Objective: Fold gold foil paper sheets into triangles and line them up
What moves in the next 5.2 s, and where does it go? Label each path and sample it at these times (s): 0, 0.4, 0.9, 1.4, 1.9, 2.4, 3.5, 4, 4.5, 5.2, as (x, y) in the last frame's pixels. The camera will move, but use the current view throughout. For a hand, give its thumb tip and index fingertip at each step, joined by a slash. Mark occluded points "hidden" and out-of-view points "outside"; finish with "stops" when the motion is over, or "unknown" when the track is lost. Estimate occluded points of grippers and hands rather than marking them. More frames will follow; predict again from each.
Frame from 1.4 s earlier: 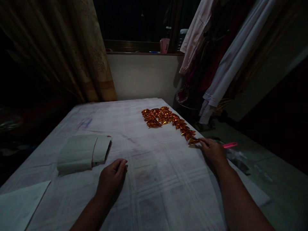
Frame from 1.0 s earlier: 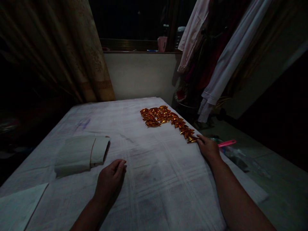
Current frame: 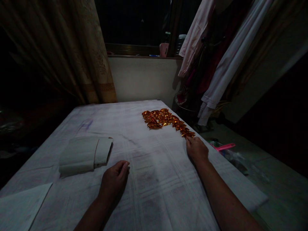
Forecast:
gold foil sheet with pale paper backing: (79, 155) (79, 155) (79, 155) (79, 155) (79, 148) (82, 150) (132, 164) (132, 157) (133, 159) (134, 165)
left hand: (127, 163)/(129, 167) (127, 163)/(129, 168) (127, 163)/(129, 167) (95, 155)/(83, 148) (93, 157)/(86, 150) (89, 156)/(88, 150) (132, 172)/(130, 159) (124, 165)/(123, 153) (124, 165)/(125, 156) (119, 170)/(127, 165)
right hand: (187, 140)/(185, 138) (182, 135)/(181, 133) (157, 143)/(155, 142) (154, 144)/(151, 142) (155, 146)/(152, 145) (155, 146)/(151, 145) (142, 160)/(142, 154) (149, 148)/(146, 148) (148, 149)/(144, 145) (147, 153)/(143, 152)

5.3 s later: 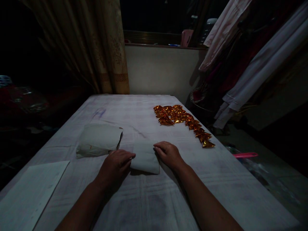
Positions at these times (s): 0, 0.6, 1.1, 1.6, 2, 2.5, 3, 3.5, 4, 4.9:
gold foil sheet with pale paper backing: (145, 158) (143, 156) (140, 156) (142, 158) (143, 159) (143, 159) (143, 159) (144, 159) (139, 160) (142, 158)
left hand: (130, 159)/(136, 156) (132, 155)/(129, 165) (129, 155)/(129, 149) (131, 154)/(130, 146) (134, 154)/(133, 156) (133, 153)/(133, 157) (133, 153)/(133, 157) (133, 157)/(139, 156) (136, 160)/(141, 157) (135, 159)/(140, 157)
right hand: (156, 148)/(152, 147) (153, 150)/(149, 150) (150, 150)/(148, 147) (153, 153)/(150, 152) (152, 152)/(150, 155) (154, 152)/(152, 154) (153, 151)/(151, 154) (153, 152)/(150, 150) (143, 164)/(137, 165) (138, 182)/(135, 166)

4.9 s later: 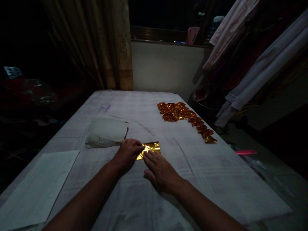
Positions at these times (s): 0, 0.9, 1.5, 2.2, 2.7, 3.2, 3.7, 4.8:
left hand: (141, 151)/(145, 150) (141, 151)/(146, 149) (142, 150)/(145, 150) (140, 175)/(144, 159) (140, 174)/(143, 159) (149, 160)/(147, 147) (144, 159)/(143, 161) (139, 151)/(137, 154)
right hand: (144, 172)/(141, 157) (134, 177)/(135, 159) (152, 174)/(155, 158) (153, 174)/(155, 158) (144, 159)/(144, 145) (152, 158)/(151, 145) (153, 159)/(152, 145) (157, 151)/(159, 153)

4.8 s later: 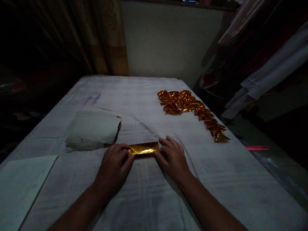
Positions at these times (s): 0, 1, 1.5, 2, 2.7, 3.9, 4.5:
left hand: (133, 155)/(131, 158) (132, 155)/(130, 160) (130, 154)/(132, 149) (138, 158)/(148, 154) (136, 166)/(145, 158) (149, 175)/(149, 157) (138, 174)/(141, 159)
right hand: (156, 152)/(158, 155) (155, 150)/(158, 154) (156, 149)/(158, 149) (157, 150)/(155, 147) (151, 170)/(152, 151) (150, 170)/(153, 150) (159, 153)/(155, 148)

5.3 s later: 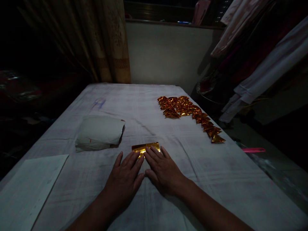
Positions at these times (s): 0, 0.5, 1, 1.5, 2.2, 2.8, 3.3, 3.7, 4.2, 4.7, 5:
gold foil sheet with pale paper backing: (144, 150) (145, 150) (144, 150) (147, 153) (146, 156) (149, 154) (150, 154) (150, 153) (151, 154) (151, 148) (150, 145)
left hand: (143, 173)/(145, 157) (137, 175)/(138, 158) (136, 153)/(132, 145) (134, 155)/(133, 155) (133, 151)/(129, 142) (148, 173)/(151, 161) (146, 168)/(150, 160) (147, 168)/(151, 161) (148, 169)/(150, 161) (146, 166)/(149, 156) (155, 175)/(157, 157)
right hand: (144, 171)/(141, 154) (155, 168)/(154, 150) (154, 167)/(153, 150) (161, 156)/(159, 140) (158, 149)/(158, 154) (161, 151)/(160, 145) (164, 156)/(159, 149) (161, 160)/(158, 152) (159, 148)/(159, 138) (160, 147)/(159, 144) (159, 154)/(157, 149)

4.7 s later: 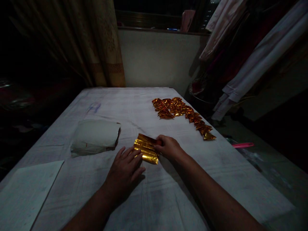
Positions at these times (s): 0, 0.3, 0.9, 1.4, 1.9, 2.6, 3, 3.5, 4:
left hand: (142, 167)/(145, 157) (151, 174)/(152, 157) (156, 170)/(156, 159) (144, 169)/(145, 169) (138, 164)/(137, 168) (141, 167)/(149, 163) (140, 167)/(148, 163) (125, 176)/(137, 169) (139, 165)/(135, 157)
right hand: (156, 147)/(155, 145) (155, 154)/(153, 149) (156, 144)/(147, 140) (153, 161)/(152, 160) (157, 152)/(158, 155) (155, 150)/(159, 152) (151, 157)/(155, 142) (160, 151)/(157, 142) (158, 154)/(157, 147)

